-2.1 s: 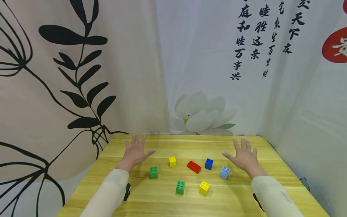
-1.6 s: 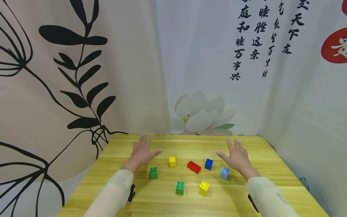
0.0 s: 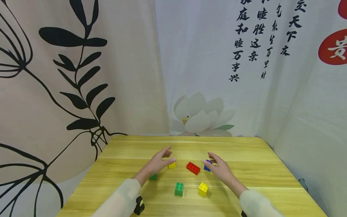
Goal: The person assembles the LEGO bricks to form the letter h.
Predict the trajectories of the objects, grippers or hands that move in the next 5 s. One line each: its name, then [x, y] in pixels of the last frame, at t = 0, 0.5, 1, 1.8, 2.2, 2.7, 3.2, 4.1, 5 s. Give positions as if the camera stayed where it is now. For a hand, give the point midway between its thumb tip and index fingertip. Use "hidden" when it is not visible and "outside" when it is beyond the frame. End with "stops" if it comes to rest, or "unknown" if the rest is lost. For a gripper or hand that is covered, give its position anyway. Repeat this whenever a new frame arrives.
yellow square brick: [203, 189] [203, 189] [203, 189] [203, 189] [203, 189] [203, 189] [203, 187] [195, 176] [186, 175]
left hand: [170, 152] [174, 164] [173, 174] [174, 185] [175, 186] [176, 186] stops
right hand: [202, 157] [201, 165] [203, 174] [201, 187] [201, 189] [201, 189] [201, 186] [192, 174] [184, 174]

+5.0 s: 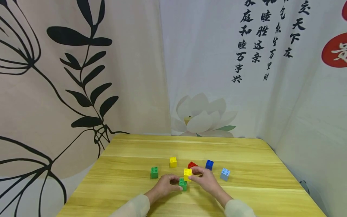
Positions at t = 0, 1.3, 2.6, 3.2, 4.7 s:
right hand: [185, 173] [181, 176] stops

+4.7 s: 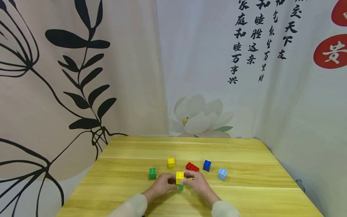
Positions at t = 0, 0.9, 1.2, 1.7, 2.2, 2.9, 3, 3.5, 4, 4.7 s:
left hand: [177, 184] [175, 181] [173, 177] [170, 164] [179, 153] [206, 152] [208, 155] [207, 167] [204, 168] [204, 165]
right hand: [177, 177] [182, 176] [187, 175] [196, 171] [206, 165] [223, 161] [224, 161] [225, 166] [224, 170] [223, 173]

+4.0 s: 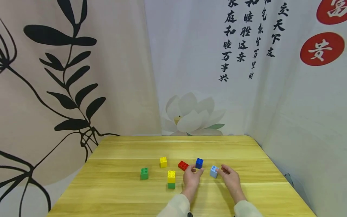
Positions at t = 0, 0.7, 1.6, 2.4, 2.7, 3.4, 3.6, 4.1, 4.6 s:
dark blue square brick: [199, 163] [199, 163] [200, 163] [201, 166] [202, 168] [205, 170] [205, 170] [207, 172] [208, 173]
light blue square brick: [214, 172] [215, 171] [214, 171] [213, 173] [211, 175] [208, 179] [207, 180] [207, 182] [207, 182]
left hand: [196, 166] [196, 163] [197, 164] [198, 166] [199, 168] [201, 168] [201, 167] [203, 168] [203, 170]
right hand: [216, 167] [215, 170] [213, 171] [211, 173] [209, 173] [206, 177] stops

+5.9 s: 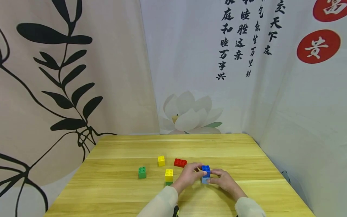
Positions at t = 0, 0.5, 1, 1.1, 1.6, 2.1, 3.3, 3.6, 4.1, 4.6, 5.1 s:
left hand: [203, 169] [204, 171] [203, 171] [203, 171] [203, 171] [202, 172] [198, 162] [194, 153] [180, 142] [170, 139] [164, 141]
right hand: [203, 176] [204, 177] [204, 177] [204, 175] [205, 175] [205, 175] [207, 171] [208, 162] [206, 148] [195, 142] [184, 143]

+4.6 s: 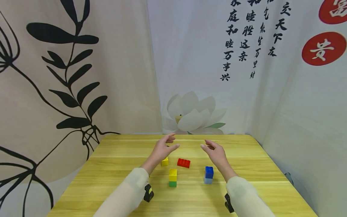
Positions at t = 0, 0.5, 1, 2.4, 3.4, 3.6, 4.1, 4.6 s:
left hand: [174, 138] [168, 141] [166, 152] [166, 170] [168, 170] [168, 171] [169, 172] [169, 174]
right hand: [200, 142] [188, 143] [185, 152] [184, 160] [183, 164] stops

